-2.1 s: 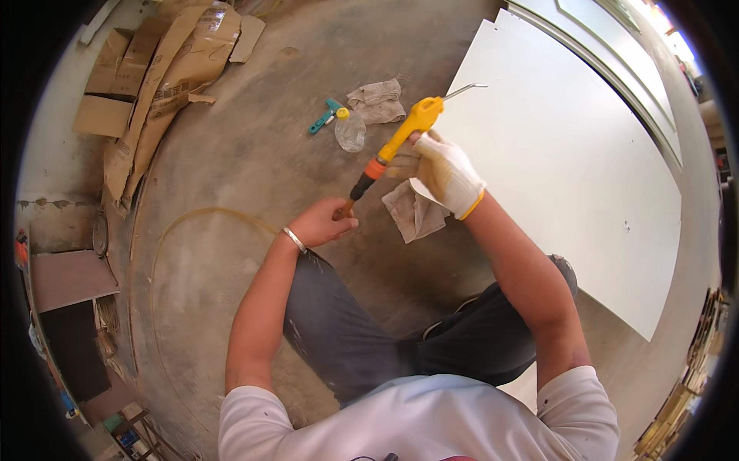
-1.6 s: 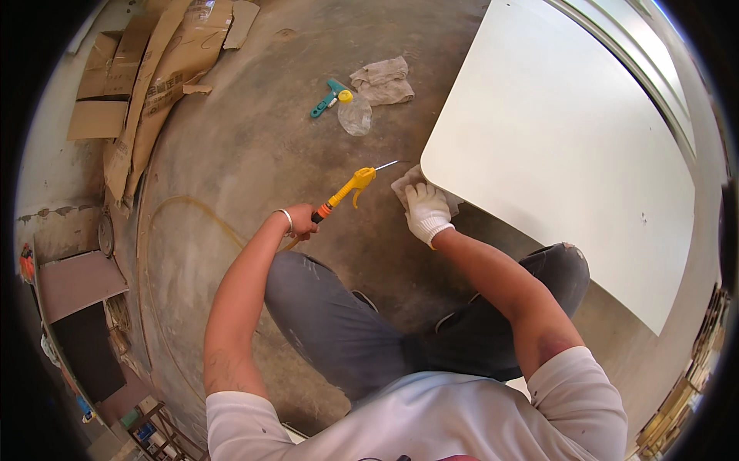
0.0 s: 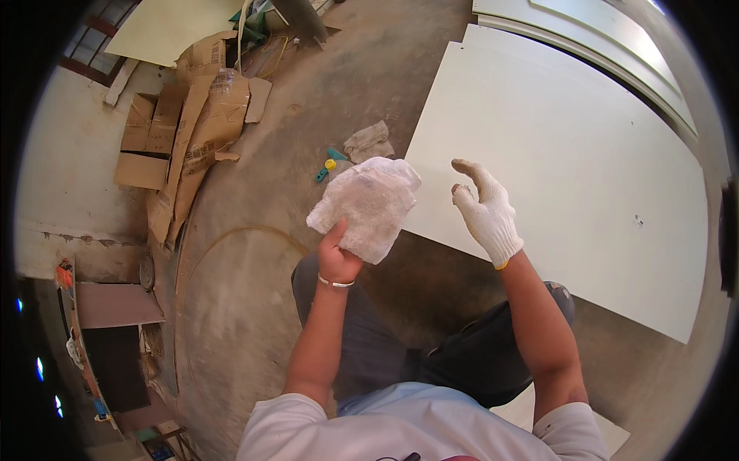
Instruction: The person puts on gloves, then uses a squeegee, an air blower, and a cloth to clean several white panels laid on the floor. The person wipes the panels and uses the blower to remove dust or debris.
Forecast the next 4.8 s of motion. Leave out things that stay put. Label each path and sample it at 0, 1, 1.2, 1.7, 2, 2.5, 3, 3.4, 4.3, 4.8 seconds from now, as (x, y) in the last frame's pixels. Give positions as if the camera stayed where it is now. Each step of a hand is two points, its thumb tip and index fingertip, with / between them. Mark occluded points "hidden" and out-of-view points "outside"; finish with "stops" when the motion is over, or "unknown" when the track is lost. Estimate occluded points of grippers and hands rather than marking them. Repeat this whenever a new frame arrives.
stained white cloth: (367, 205) (492, 203) (501, 167) (469, 145) (469, 142) (462, 165) (499, 175) (455, 136) (476, 120) (463, 120)
clear plastic bottle with yellow cap: (336, 169) (336, 169) (336, 169) (336, 169) (336, 169) (336, 169) (336, 169) (344, 171) (408, 82) (404, 110)
left hand: (341, 218)/(350, 199) (473, 161)/(460, 162) (451, 133)/(442, 130) (478, 171)/(465, 132) (442, 141)/(477, 148) (479, 208)/(478, 172) (343, 207)/(330, 197) (356, 181)/(341, 174) (401, 98)/(412, 88) (406, 128)/(402, 109)
right hand: (452, 199)/(450, 172) (495, 190)/(470, 158) (504, 174)/(487, 155) (523, 172)/(523, 142) (441, 204)/(465, 149) (491, 170)/(482, 166) (503, 169)/(508, 166) (469, 143)/(472, 130) (482, 119)/(466, 121) (503, 123)/(477, 117)

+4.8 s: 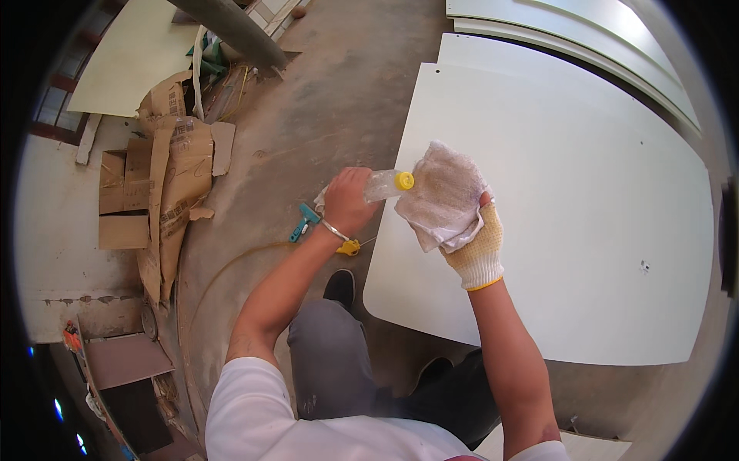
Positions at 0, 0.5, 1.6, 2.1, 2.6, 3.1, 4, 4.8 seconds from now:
stained white cloth: (442, 196) (410, 200) (535, 84) (492, 75) (463, 73) (536, 85) (419, 115) (394, 179)
clear plastic bottle with yellow cap: (367, 188) (337, 134) stops
left hand: (376, 194)/(368, 173) (347, 142)/(334, 136) (392, 172)/(395, 166) (415, 150)/(416, 151) (411, 150)/(412, 151) (416, 149)/(417, 151) (367, 148)/(375, 148) (363, 132)/(373, 127)
right hand: (493, 192)/(461, 180) (405, 224)/(399, 199) (526, 92)/(515, 78) (493, 85)/(482, 74) (463, 88)/(455, 80) (528, 95)/(524, 79) (416, 148)/(403, 132) (391, 218)/(383, 204)

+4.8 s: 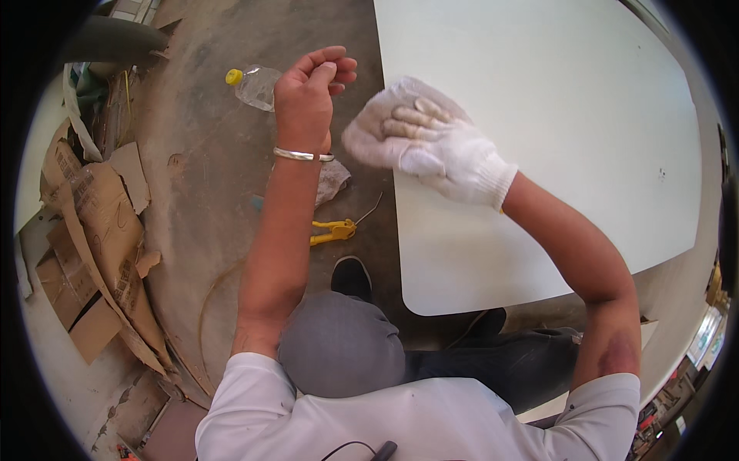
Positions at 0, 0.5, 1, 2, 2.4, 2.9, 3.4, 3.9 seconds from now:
stained white cloth: (398, 124) (425, 219) (552, 288) (539, 283) (659, 251) (634, 250) (645, 249) (679, 242)
left hand: (323, 66)/(337, 53) outside (610, 63)/(606, 64) (586, 130)/(597, 118) (583, 133)/(597, 114) (569, 129)/(580, 105) (652, 144)/(657, 131) (664, 158)/(669, 140)
right hand: (416, 184)/(393, 166) (439, 290)/(414, 266) (549, 324)/(542, 304) (534, 307)/(539, 289) (648, 257)/(649, 252) (617, 263)/(631, 248) (636, 257)/(644, 247) (672, 244)/(678, 240)

